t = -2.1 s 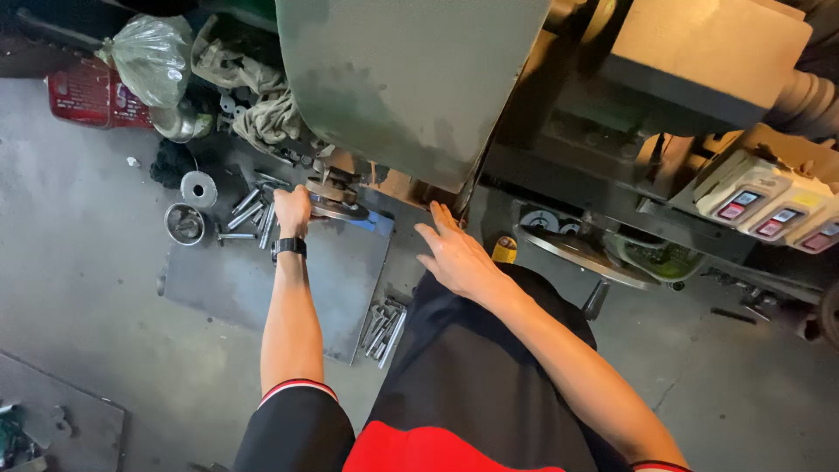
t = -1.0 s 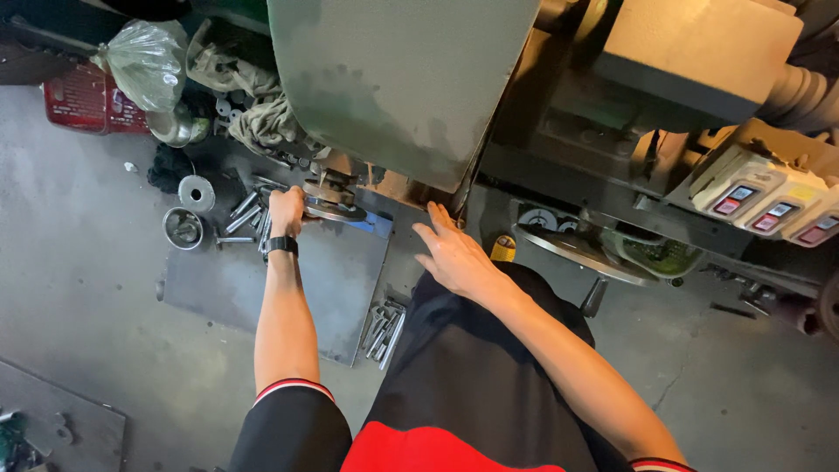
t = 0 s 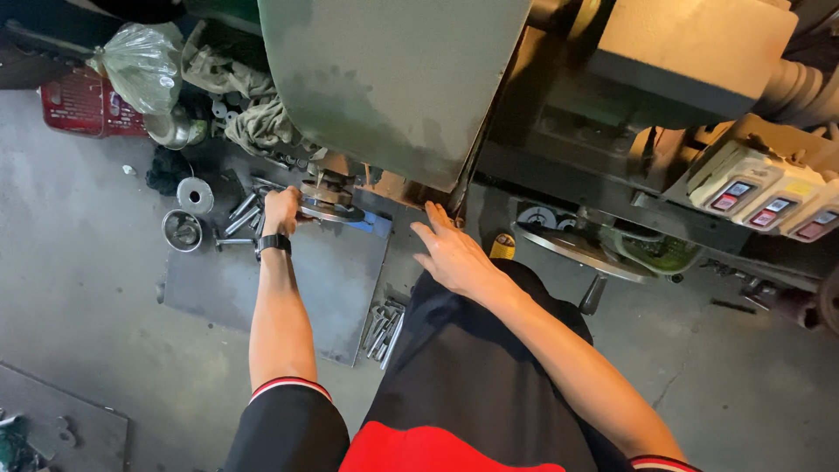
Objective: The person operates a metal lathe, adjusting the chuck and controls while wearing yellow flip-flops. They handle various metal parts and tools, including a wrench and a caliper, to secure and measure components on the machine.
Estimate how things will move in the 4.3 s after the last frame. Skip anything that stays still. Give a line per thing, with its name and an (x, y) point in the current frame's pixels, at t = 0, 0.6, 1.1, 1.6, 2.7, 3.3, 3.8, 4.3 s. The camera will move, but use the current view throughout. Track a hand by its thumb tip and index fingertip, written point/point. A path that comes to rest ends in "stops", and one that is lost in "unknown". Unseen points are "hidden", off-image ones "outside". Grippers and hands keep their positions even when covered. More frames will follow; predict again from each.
small metal handwheel: (321, 208) (322, 212) (339, 217) stops
large metal handwheel with crank handle: (585, 253) (585, 253) (585, 253) (585, 253) (598, 273) (566, 259) (587, 266) (565, 258)
grinding spindle carriage with boxy housing: (690, 50) (690, 50) (690, 50) (690, 50) (692, 75) (681, 61) stops
left hand: (297, 187)/(300, 197) (306, 200)/(304, 199) (291, 217)/(256, 241) (754, 226)/(823, 183) (701, 183)/(782, 134) (703, 173)/(780, 125) (690, 173)/(774, 132) (696, 178)/(776, 135)
right hand: (416, 259)/(416, 223) (421, 263)/(420, 227) (522, 275)/(525, 257) (609, 289)/(674, 283) (543, 276)/(543, 287) (595, 290)/(591, 296) (528, 262)/(523, 272) (607, 289)/(609, 296)

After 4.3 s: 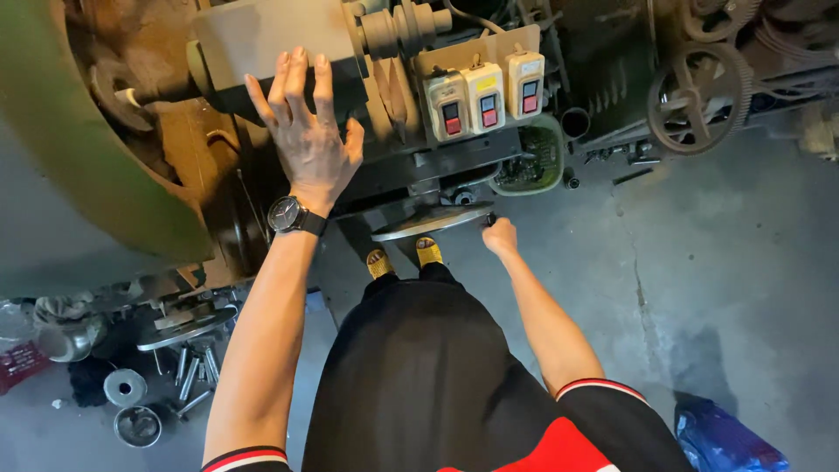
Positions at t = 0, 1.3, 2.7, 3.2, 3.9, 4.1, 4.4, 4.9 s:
grinding spindle carriage with boxy housing: (275, 47) (280, 51) (285, 48) (284, 40) (272, 78) (269, 75) (276, 59) (285, 53)
left hand: (346, 123)/(320, 63) (350, 130)/(320, 65) (358, 127)/(327, 67) (354, 129)/(331, 71) (329, 134)/(300, 80) (324, 135)/(292, 80) (334, 137)/(303, 78) (347, 134)/(313, 72)
right hand: (483, 222)/(492, 227) (478, 230)/(486, 232) (425, 250)/(428, 256) (435, 248)/(442, 255) (414, 243)/(413, 248) (379, 251)/(386, 260) (441, 242)/(448, 246) (478, 229)/(482, 235)

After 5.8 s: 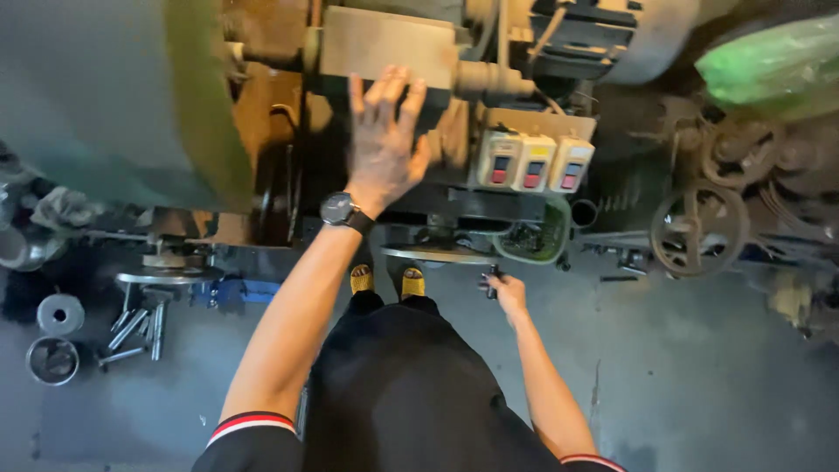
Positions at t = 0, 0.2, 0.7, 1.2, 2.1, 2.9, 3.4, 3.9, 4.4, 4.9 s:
small metal handwheel: (165, 275) (165, 275) (165, 275) (198, 277) (217, 270) stops
large metal handwheel with crank handle: (442, 254) (457, 256) (344, 240) (344, 240) (433, 268) (458, 254) (462, 256) (454, 258) (465, 260) (452, 259)
grinding spindle carriage with boxy housing: (389, 55) (393, 58) (393, 58) (393, 58) (393, 58) (395, 62) (399, 64) (405, 67) stops
left hand: (421, 138)/(419, 79) (393, 225)/(388, 193) (132, 264)/(116, 279) (171, 264)/(158, 275) (446, 156)/(457, 111) (433, 145)/(445, 88) (437, 146)/(452, 90) (440, 148)/(456, 92) stops
right hand: (487, 276)/(483, 280) (479, 273)/(488, 272) (275, 292)/(277, 279) (233, 311)/(235, 297) (465, 284)/(474, 277) (409, 276)/(410, 289) (456, 284)/(458, 296) (484, 285)/(491, 292) (395, 278)/(399, 294) (491, 283)/(492, 291)

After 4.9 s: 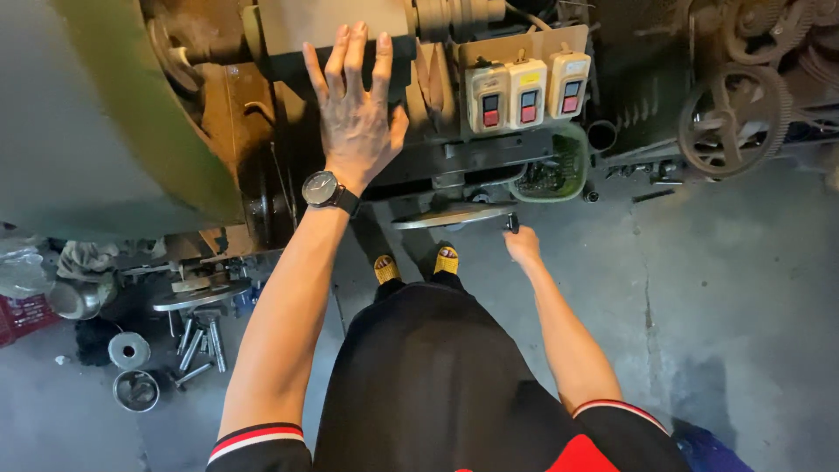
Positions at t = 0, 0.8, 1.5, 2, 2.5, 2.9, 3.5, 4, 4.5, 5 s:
large metal handwheel with crank handle: (454, 216) (464, 217) (456, 217) (466, 217) (455, 219) (458, 221) (458, 221) (460, 221) (475, 220) (477, 223)
grinding spindle carriage with boxy housing: (334, 26) (333, 26) (332, 24) (334, 26) (342, 27) (325, 27) (339, 33) (340, 28) (359, 26) (387, 31)
left hand: (393, 113)/(382, 39) (396, 111)/(384, 43) (399, 113)/(379, 41) (393, 110)/(385, 40) (404, 115)/(389, 44) (395, 120)/(376, 44) (405, 118)/(387, 45) (406, 118)/(388, 39) (416, 114)/(403, 49) (438, 122)/(433, 48)
right hand: (504, 230)/(507, 237) (422, 251)/(428, 257) (467, 243)/(473, 251) (417, 252)/(422, 260) (502, 235)/(514, 239) (408, 253)/(413, 260) (503, 240)/(509, 248) (443, 251)/(449, 259) (457, 250)/(463, 256) (523, 240)/(530, 243)

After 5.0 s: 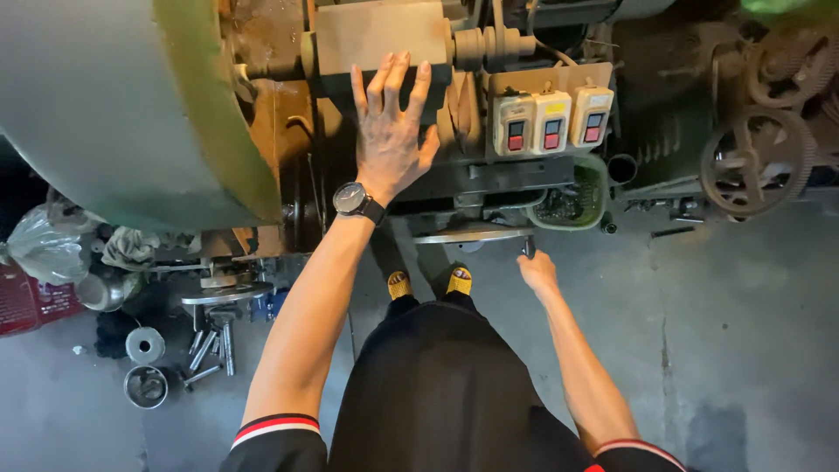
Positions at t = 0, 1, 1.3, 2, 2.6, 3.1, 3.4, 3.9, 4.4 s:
large metal handwheel with crank handle: (473, 235) (463, 234) (489, 227) (489, 227) (489, 227) (489, 227) (489, 227) (470, 247) (480, 224)
grinding spindle carriage with boxy housing: (381, 46) (366, 41) (385, 29) (415, 29) (415, 29) (415, 29) (415, 29) outside outside
left hand: (432, 133)/(426, 63) (422, 129)/(413, 60) (445, 127)/(438, 51) (510, 193)/(529, 144) (513, 177)/(532, 132) (493, 181)/(512, 130) (444, 92)/(442, 26) (457, 110)/(445, 23) (477, 84)/(458, 10)
right hand: (520, 256)/(528, 259) (513, 249)/(510, 254) (487, 253)/(499, 250) (578, 187)/(595, 161) (557, 188)/(567, 138) (562, 206)/(568, 175) (517, 257)/(515, 250) (433, 254)/(445, 237) (524, 244)/(527, 249)

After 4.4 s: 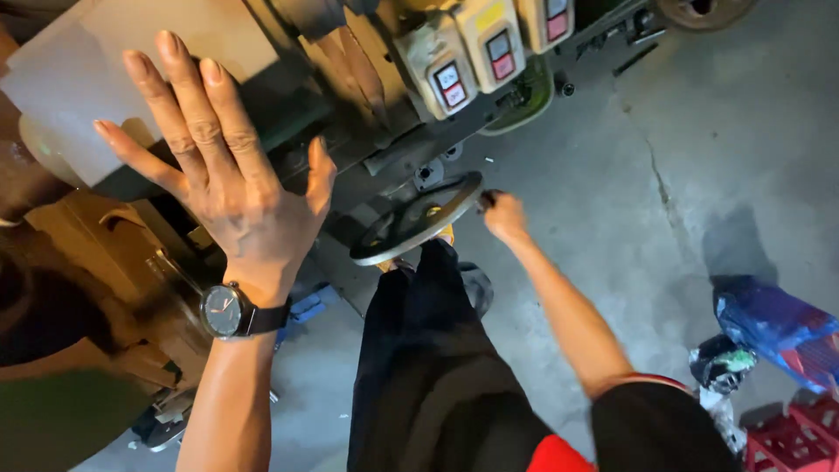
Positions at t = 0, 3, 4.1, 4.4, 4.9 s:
large metal handwheel with crank handle: (418, 219) (385, 233) stops
grinding spindle carriage with boxy housing: (144, 79) (174, 74) stops
small steel gear with cylindrical hub: hidden hidden outside (41, 284) outside
right hand: (475, 205)/(482, 207) outside (8, 436)/outside (48, 303)/(41, 275) outside

